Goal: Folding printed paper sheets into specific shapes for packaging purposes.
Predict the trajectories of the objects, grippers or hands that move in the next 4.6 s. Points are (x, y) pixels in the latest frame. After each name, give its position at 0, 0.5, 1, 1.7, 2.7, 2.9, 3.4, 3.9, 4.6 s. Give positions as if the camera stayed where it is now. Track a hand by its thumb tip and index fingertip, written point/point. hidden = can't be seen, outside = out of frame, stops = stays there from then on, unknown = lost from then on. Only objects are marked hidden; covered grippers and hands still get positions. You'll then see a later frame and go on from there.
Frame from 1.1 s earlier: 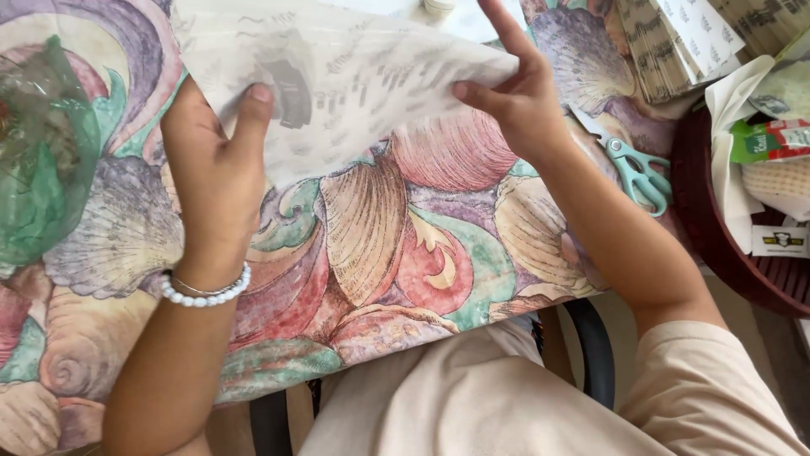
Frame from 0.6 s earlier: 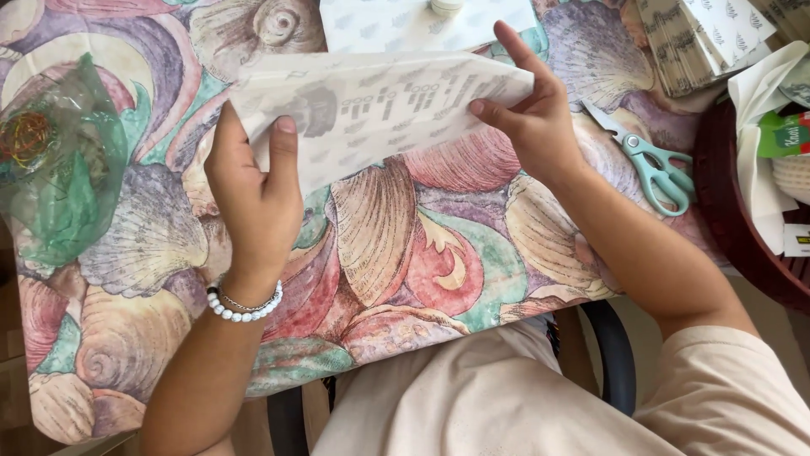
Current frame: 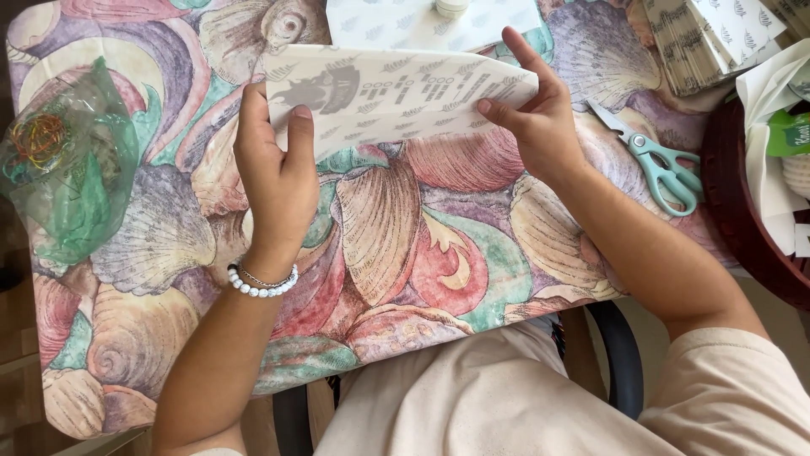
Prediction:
white printed paper sheet: (392, 96) (382, 88) (377, 84) (380, 90) (430, 222) (428, 228) stops
left hand: (297, 106)/(291, 106) (282, 90)/(286, 95) (277, 82)/(279, 103) (290, 91)/(291, 89) (331, 192)/(317, 156) (360, 151)/(346, 114) (350, 169)/(361, 160) (343, 162)/(355, 166) (347, 177)/(361, 163)
right hand: (480, 108)/(507, 32) (477, 110)/(511, 32) (474, 105)/(510, 35) (486, 89)/(568, 1) (428, 123)/(423, 128) (416, 152)/(414, 160) (411, 153)/(414, 160) (438, 150)/(414, 160) (436, 166)/(418, 166)

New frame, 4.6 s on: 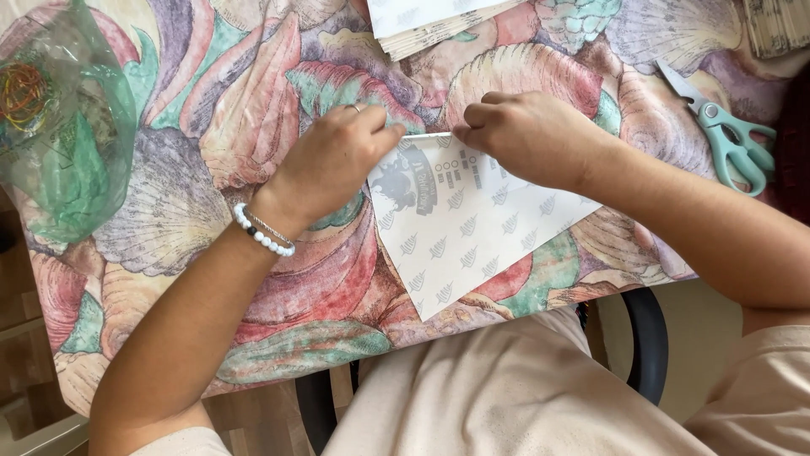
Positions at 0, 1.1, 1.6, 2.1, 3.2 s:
white printed paper sheet: (471, 209) (470, 207) (480, 208) stops
left hand: (384, 148)/(401, 131) (349, 155)/(361, 150) (411, 168)/(439, 139) (425, 176)/(438, 138) (435, 180)/(452, 131)
right hand: (485, 137)/(464, 136) (471, 148)/(460, 147) (475, 144)/(460, 143) (570, 108)/(532, 126) (568, 123)/(542, 123)

